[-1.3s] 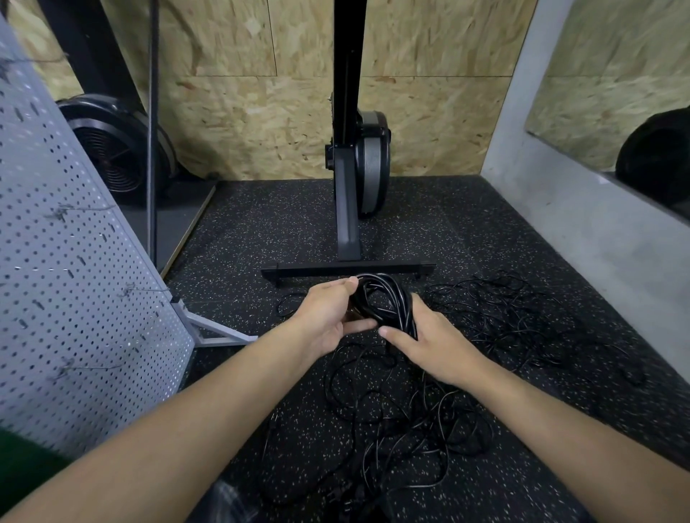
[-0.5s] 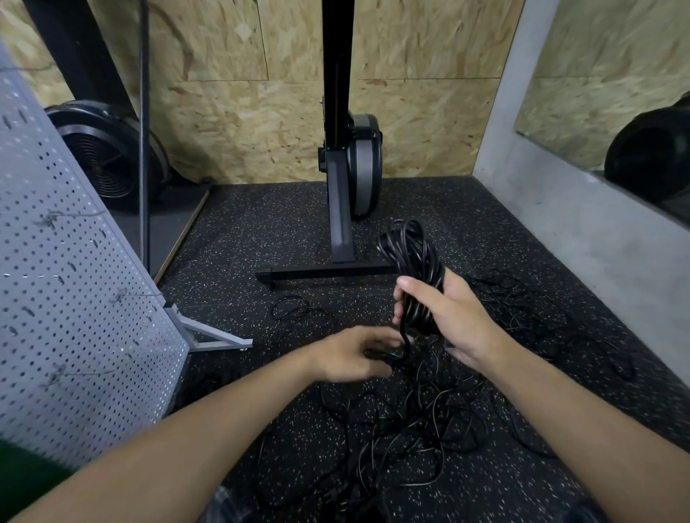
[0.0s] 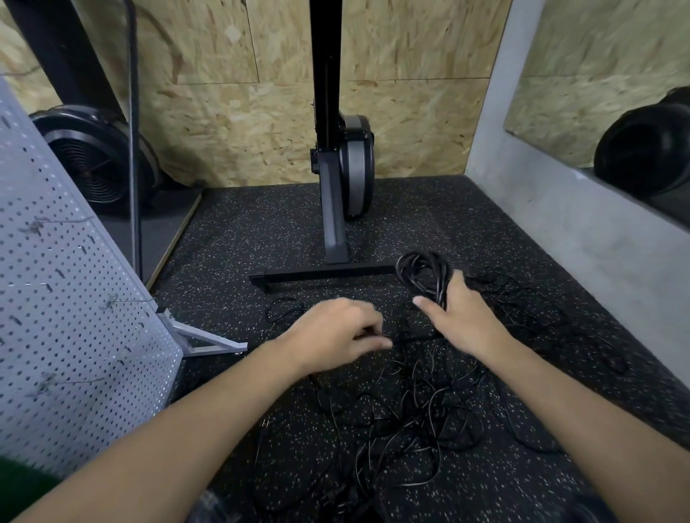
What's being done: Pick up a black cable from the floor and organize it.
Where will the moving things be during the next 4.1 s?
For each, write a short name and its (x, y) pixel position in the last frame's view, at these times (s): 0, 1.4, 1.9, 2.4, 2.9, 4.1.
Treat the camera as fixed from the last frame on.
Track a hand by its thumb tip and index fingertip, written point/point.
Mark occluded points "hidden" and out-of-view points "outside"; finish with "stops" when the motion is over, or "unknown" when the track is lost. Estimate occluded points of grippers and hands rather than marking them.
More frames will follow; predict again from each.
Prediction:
black power cable: (427, 280) (392, 299) (373, 301) (376, 301) (390, 301) (430, 277)
left hand: (391, 342)/(372, 339) (351, 287)/(346, 287) (347, 288)/(352, 298) (350, 289)/(364, 282) (363, 283)/(369, 280) (378, 335)/(366, 340)
right hand: (416, 297)/(440, 282) (390, 319)/(395, 304) (367, 327)/(380, 309) (371, 333)/(374, 306) (374, 337)/(374, 342) (408, 296)/(411, 301)

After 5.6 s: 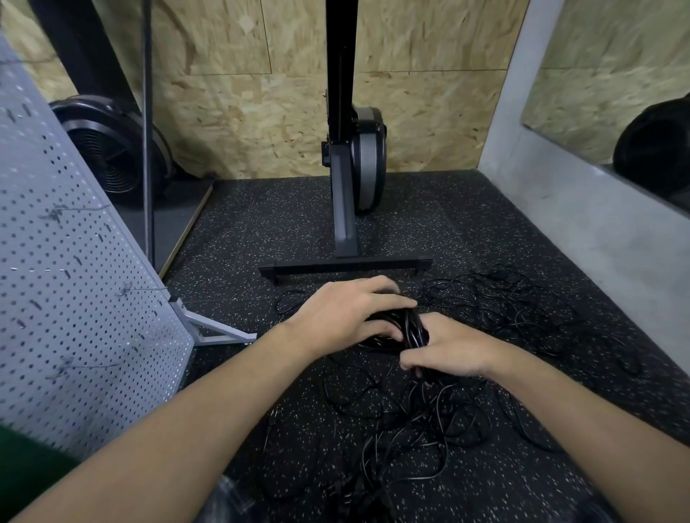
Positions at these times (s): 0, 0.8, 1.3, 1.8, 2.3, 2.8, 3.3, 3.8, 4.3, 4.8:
black power cable: (403, 329) (401, 340) (390, 332) (384, 305) (386, 286) (387, 290) (419, 264) (435, 273) (408, 300) (390, 343)
left hand: (403, 331)/(416, 298) (400, 381)/(410, 314) (385, 347)/(384, 321) (373, 312)/(371, 287) (346, 271)/(365, 281) (353, 285)/(365, 274) (418, 364)/(429, 358) (419, 331)/(407, 329) (399, 314)/(406, 274) (395, 322)/(395, 315)
right hand: (402, 362)/(401, 358) (399, 372)/(405, 367) (392, 370)/(382, 324) (398, 321)/(395, 281) (382, 307)/(397, 289) (384, 318)/(394, 294) (403, 279)/(412, 268) (422, 295)/(432, 266) (391, 301)/(381, 286) (401, 366)/(399, 350)

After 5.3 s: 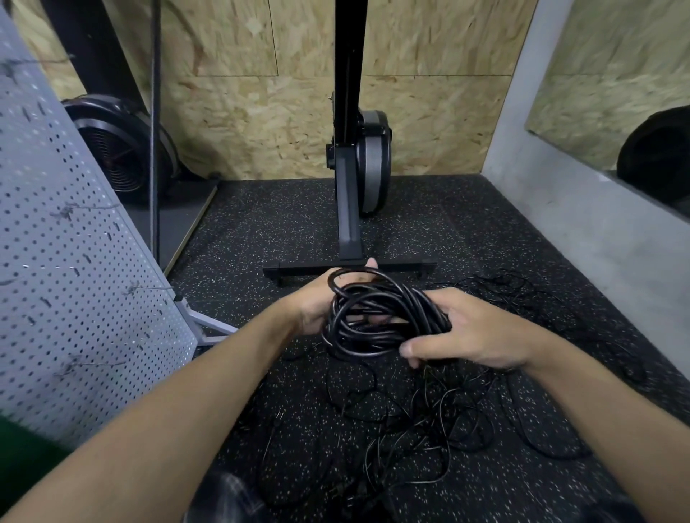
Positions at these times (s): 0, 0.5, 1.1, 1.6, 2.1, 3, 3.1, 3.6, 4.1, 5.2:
black power cable: (384, 317) (422, 260) (427, 330) (366, 364) (371, 310) (408, 286) (409, 290) (417, 316) (383, 358) (420, 320)
left hand: (388, 274)/(379, 309) (406, 304)/(408, 336) (422, 331)/(415, 321) (380, 329)/(373, 316) (363, 313)/(359, 328) (401, 316)/(409, 336) (405, 323)/(404, 340) (411, 327)/(402, 321) (382, 327)/(375, 323) (410, 328)/(403, 318)
right hand: (403, 348)/(391, 336) (423, 289)/(442, 249) (420, 345)/(411, 311) (383, 395)/(368, 355) (382, 344)/(391, 274) (415, 318)/(424, 269) (424, 320)/(428, 277) (433, 331)/(428, 294) (405, 358)/(387, 335) (438, 340)/(427, 299)

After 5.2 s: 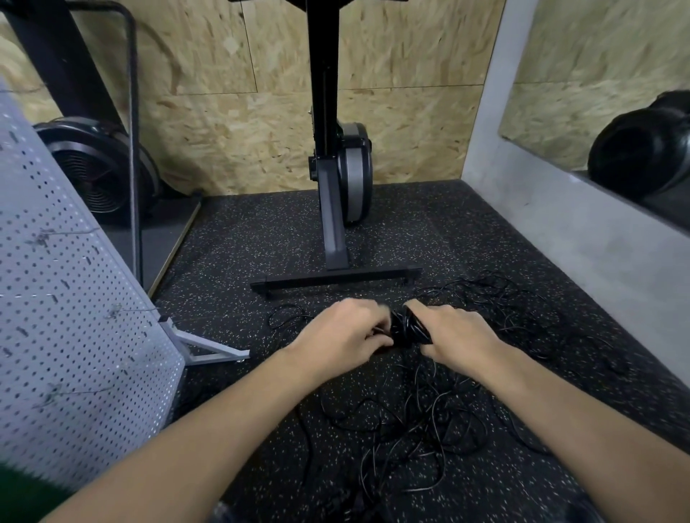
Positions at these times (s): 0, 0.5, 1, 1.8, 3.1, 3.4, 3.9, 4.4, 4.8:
black power cable: (403, 327) (377, 363) (365, 343) (400, 317) (387, 284) (398, 313) (388, 340) (356, 359) (360, 318)
left hand: (393, 336)/(386, 326) (376, 344)/(377, 331) (359, 315)/(365, 344) (386, 339)/(376, 340) (360, 318)/(364, 348) (399, 339)/(381, 367) (385, 340)/(372, 325) (340, 314)/(347, 312) (353, 324)/(351, 335)
right hand: (422, 345)/(410, 306) (394, 366)/(373, 334) (380, 361)/(359, 317) (419, 333)/(420, 305) (392, 313)/(403, 259) (419, 332)/(423, 293) (405, 349)/(391, 313) (383, 368)/(361, 314) (375, 340)/(370, 275)

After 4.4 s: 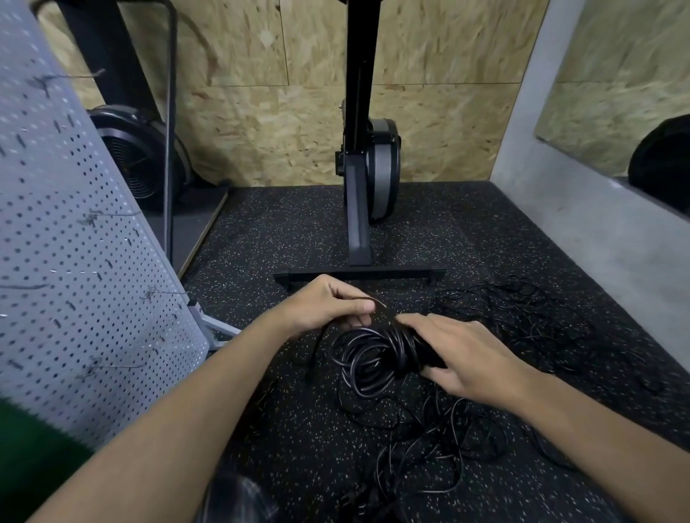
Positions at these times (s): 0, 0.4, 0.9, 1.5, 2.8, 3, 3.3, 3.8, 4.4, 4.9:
black power cable: (386, 355) (393, 314) (414, 290) (425, 288) (440, 288) (443, 285) (445, 278) (428, 284) (424, 295) (413, 297)
left hand: (372, 309)/(378, 308) (384, 321)/(382, 331) (396, 321)/(404, 345) (403, 318)/(406, 315) (416, 272)/(411, 260) (422, 275)/(414, 256) (435, 287)/(426, 280) (412, 275)/(423, 282) (402, 291)/(411, 299) (381, 292)/(382, 307)
right hand: (413, 366)/(394, 310) (407, 338)/(407, 272) (425, 320)/(435, 259) (442, 316)/(446, 266) (461, 314)/(455, 267) (460, 314)/(459, 265) (459, 310)/(462, 259) (440, 314)/(443, 258) (436, 324)/(438, 267) (430, 321)/(420, 271)

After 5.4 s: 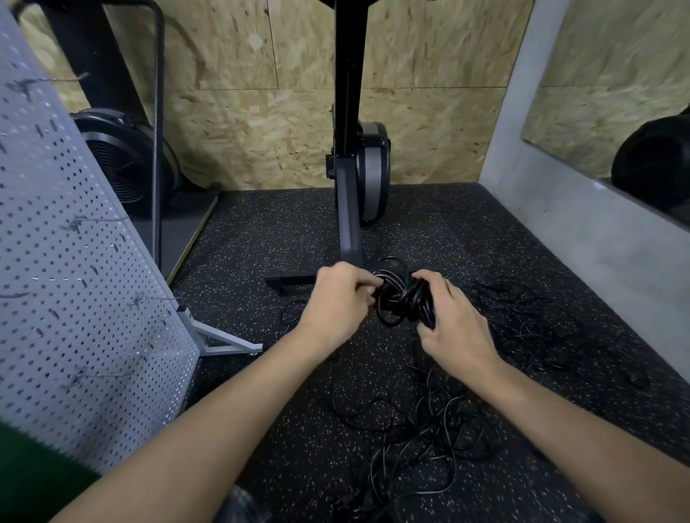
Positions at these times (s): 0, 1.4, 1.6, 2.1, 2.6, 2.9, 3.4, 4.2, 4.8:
black power cable: (405, 299) (404, 299) (405, 304) (405, 312) (401, 317) (406, 319) (409, 316) (408, 318) (402, 313)
left hand: (365, 287)/(377, 287) (401, 302)/(392, 285) (403, 309)/(399, 288) (390, 310)/(400, 277) (385, 306)/(400, 288) (388, 304)/(399, 289) (398, 310)/(402, 285) (393, 302)/(389, 291) (379, 340)/(387, 307)
right hand: (420, 320)/(417, 273) (408, 326)/(409, 279) (405, 339)/(401, 285) (399, 352)/(401, 293) (395, 359)/(392, 299) (401, 362)/(394, 302) (408, 358)/(398, 301) (408, 350)/(402, 305) (399, 347)/(414, 301)

